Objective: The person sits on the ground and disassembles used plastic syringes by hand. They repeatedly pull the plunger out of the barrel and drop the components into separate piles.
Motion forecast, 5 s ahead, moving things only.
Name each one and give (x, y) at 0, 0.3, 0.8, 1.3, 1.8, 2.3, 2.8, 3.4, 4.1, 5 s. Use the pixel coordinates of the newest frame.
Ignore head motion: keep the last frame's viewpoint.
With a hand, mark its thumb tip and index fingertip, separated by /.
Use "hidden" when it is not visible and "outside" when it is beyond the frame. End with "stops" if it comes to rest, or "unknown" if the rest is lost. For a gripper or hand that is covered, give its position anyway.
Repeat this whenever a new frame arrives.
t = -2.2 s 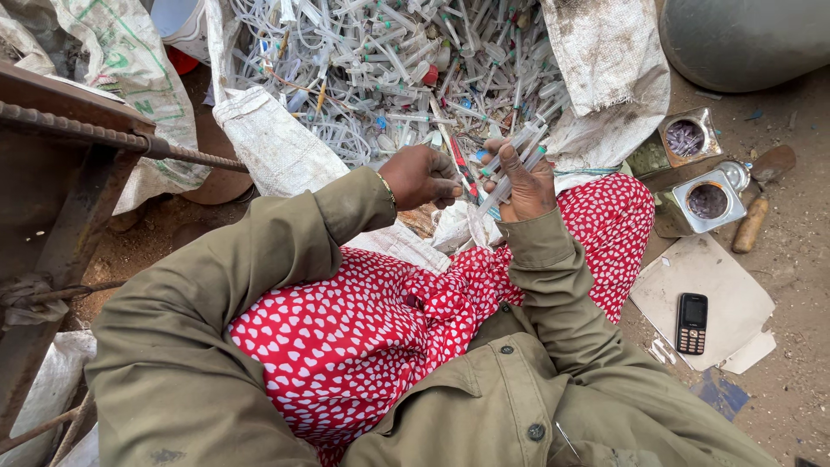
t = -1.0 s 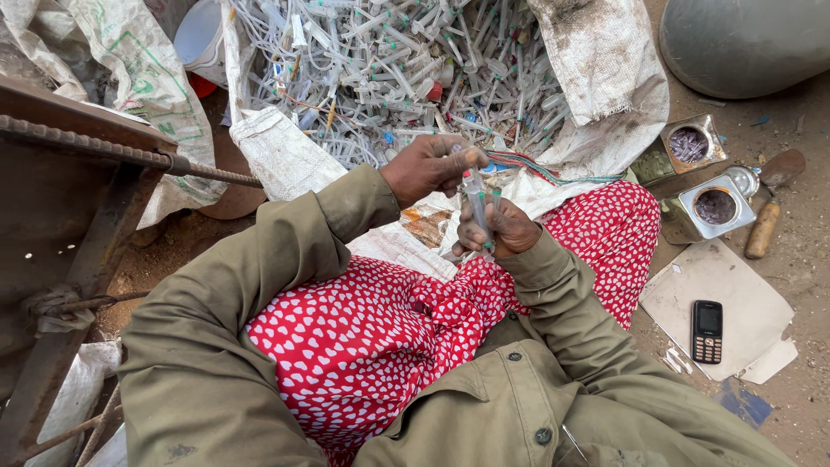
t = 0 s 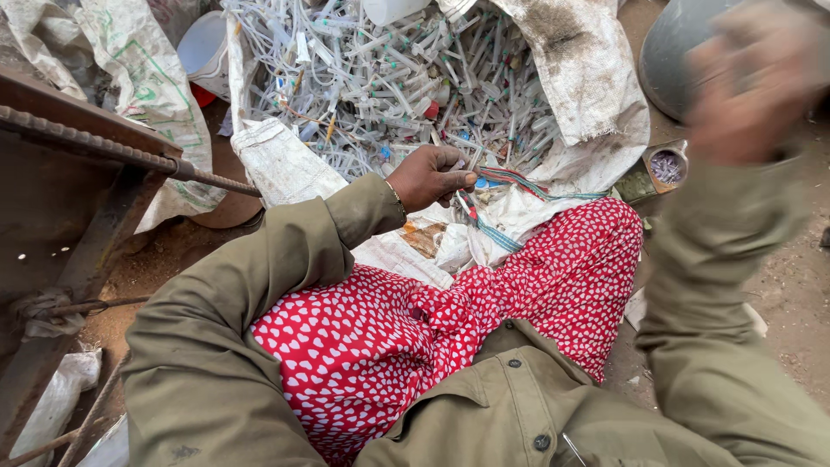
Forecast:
left hand: (476, 180)/(470, 187) (476, 192)/(478, 188) (476, 162)/(468, 171) (469, 178)/(459, 190) (470, 196)/(460, 208) (459, 211)/(446, 219) (473, 224)/(460, 234) (467, 225)/(458, 233) (472, 234)/(458, 240) (434, 227)/(420, 218)
right hand: (667, 93)/(680, 70) (490, 180)/(492, 166) (469, 187)/(465, 189) (475, 190)/(479, 175) (597, 165)/(589, 163) (732, 238)/(749, 234) (496, 224)/(498, 210) (643, 213)/(635, 217) (471, 242)/(475, 216) (463, 108)/(468, 93)

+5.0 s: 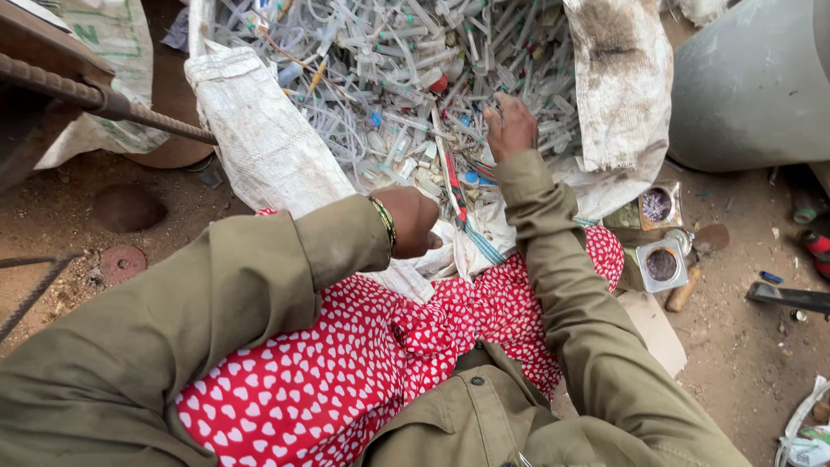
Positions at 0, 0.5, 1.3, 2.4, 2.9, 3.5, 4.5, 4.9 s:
clear syringe with green tip: hidden hidden (463, 166) (470, 195) (479, 194) (474, 197) (473, 190) (483, 195)
clear syringe with green tip: hidden hidden hidden (510, 204) (507, 206) (512, 212) (522, 223) (503, 236)
clear syringe with green tip: hidden hidden hidden hidden hidden (533, 249) (508, 268) (500, 278)
left hand: (436, 244)/(420, 227) (440, 242)/(433, 222) (482, 210)/(473, 182) (465, 228)/(458, 231) (468, 229)/(466, 232) (468, 227)/(459, 237) (467, 223)/(463, 226) (468, 236)/(460, 239)
right hand: (486, 105)/(495, 89) (458, 60)/(469, 65) (449, 218)/(440, 225) (522, 204)/(533, 184) (503, 213)/(513, 183) (546, 206)/(550, 187) (513, 222)/(516, 215) (484, 246)/(484, 230)

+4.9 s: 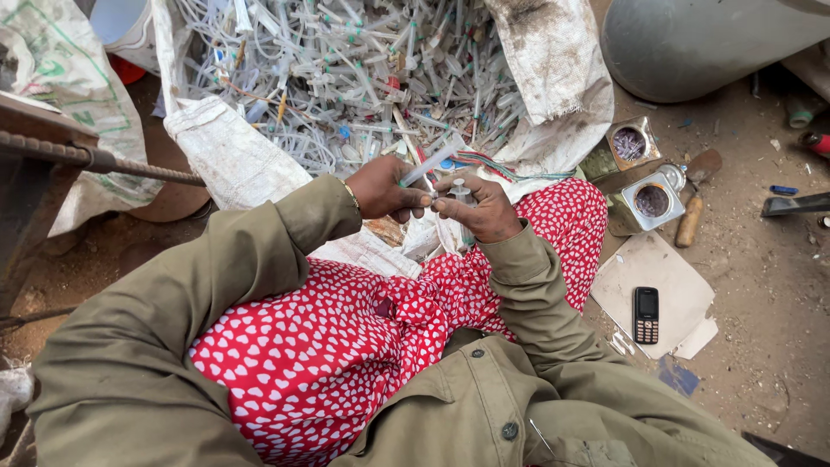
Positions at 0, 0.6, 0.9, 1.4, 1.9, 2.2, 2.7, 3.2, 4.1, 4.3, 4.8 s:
clear syringe with green tip: (432, 161) (395, 165) (380, 159) (425, 159) (427, 147) (426, 148) (435, 173) (448, 173) hidden hidden hidden
clear syringe with green tip: (459, 193) (713, 204) (713, 211) (588, 200) (482, 176) hidden hidden hidden hidden hidden hidden
clear syringe with green tip: (467, 232) (683, 239) (643, 238) (578, 237) (519, 221) hidden hidden hidden hidden hidden hidden
left hand: (428, 201)/(423, 206) (400, 191)/(397, 195) (386, 192)/(383, 193) (422, 197)/(424, 200) (429, 182)/(428, 191) (430, 184)/(427, 190) (422, 204)/(419, 204) (409, 195)/(405, 198) (418, 216)/(411, 216) (429, 218)/(423, 223) (399, 201)/(392, 211)
right hand: (444, 206)/(442, 192) (684, 185)/(695, 176) (699, 212)/(705, 204) (566, 197)/(570, 194) (494, 177)/(496, 162) (690, 67)/(708, 48) (456, 175)/(453, 154) (466, 168)/(469, 153) (434, 204)/(437, 195) (448, 207)/(452, 203) (713, 210)/(711, 210)

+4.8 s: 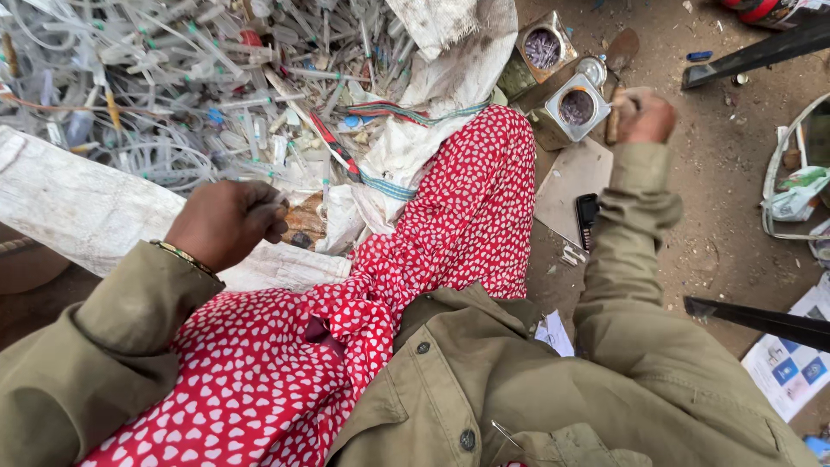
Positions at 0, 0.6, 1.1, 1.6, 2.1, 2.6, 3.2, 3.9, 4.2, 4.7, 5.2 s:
long clear syringe with green tip: hidden hidden (290, 60) (312, 115) (343, 106) (381, 110) (339, 135) hidden hidden hidden hidden
left hand: (281, 212)/(278, 224) (269, 206)/(265, 200) (272, 178)/(276, 196) (294, 171)/(303, 181) (301, 164)/(303, 169) (294, 158)/(292, 172) (325, 196)/(329, 194) (299, 183)/(292, 178) (315, 162)/(323, 152) (285, 184)/(286, 192) (273, 182)/(266, 197)
right hand: (625, 104)/(624, 103) (343, 89)/(334, 82) (321, 105)/(319, 103) (319, 138)/(298, 99) (363, 91)/(359, 82) (391, 101)/(379, 89) (338, 134)/(329, 119) outside (344, 162)/(336, 140) (529, 113)/(530, 109) (421, 103)/(423, 91)

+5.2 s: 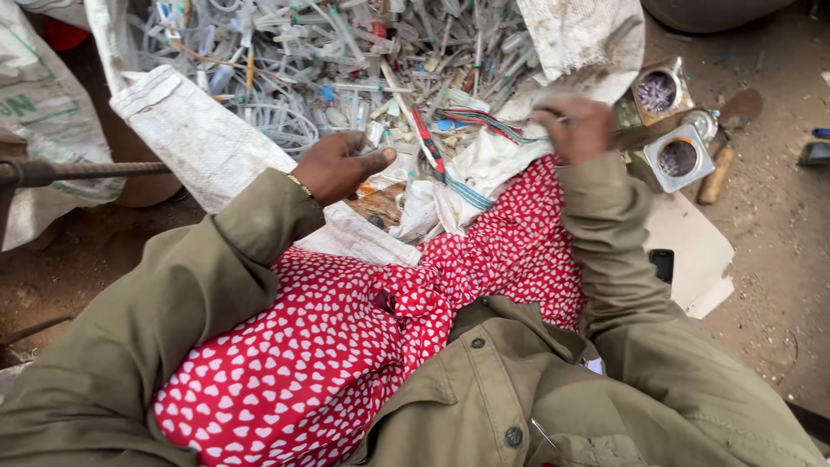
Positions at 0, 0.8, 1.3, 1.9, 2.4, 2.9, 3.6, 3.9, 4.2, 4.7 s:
clear syringe with capped needle: hidden (409, 114) (437, 130) (414, 138) (401, 129) (400, 148) (438, 134) hidden hidden hidden
left hand: (392, 154)/(377, 166) (393, 131)/(401, 142) (415, 172)/(412, 167) (420, 165)/(420, 154) (416, 157)/(419, 161) (415, 163)/(399, 181) (396, 125)/(388, 127) (371, 115)/(363, 113) (351, 117)/(337, 112) (360, 159)/(340, 112)
right hand: (537, 114)/(543, 104) (421, 148)/(415, 142) (449, 109)/(439, 92) (453, 137)/(451, 133) (559, 112)/(563, 109) (650, 145)/(660, 146) (438, 128)/(427, 131) outside (445, 51)/(446, 27) (386, 127)/(385, 119)

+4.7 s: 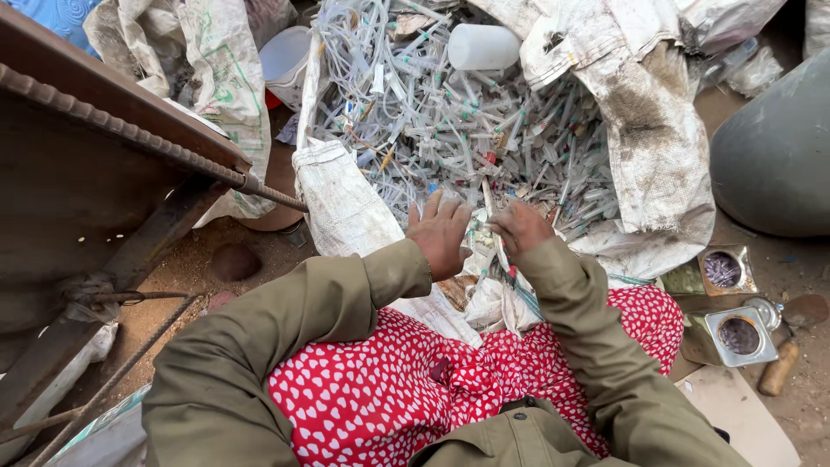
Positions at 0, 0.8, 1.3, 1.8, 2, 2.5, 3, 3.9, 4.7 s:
clear syringe with green hub: hidden (482, 241) (442, 248) (467, 249) (469, 243) (617, 154) hidden hidden hidden
left hand: (468, 243)/(467, 204) (483, 257)/(474, 260) (438, 262)/(438, 262) (443, 263)/(436, 264) (446, 265)/(440, 263) (445, 268)/(450, 239) (443, 258)/(442, 251) (480, 233)/(479, 242) (520, 258)/(514, 264)
right hand: (494, 223)/(495, 217) (568, 216)/(554, 212) (489, 255)/(473, 243) (496, 246)/(483, 236) (479, 255)/(470, 235) (587, 210)/(581, 200) (493, 241)/(484, 227) unknown

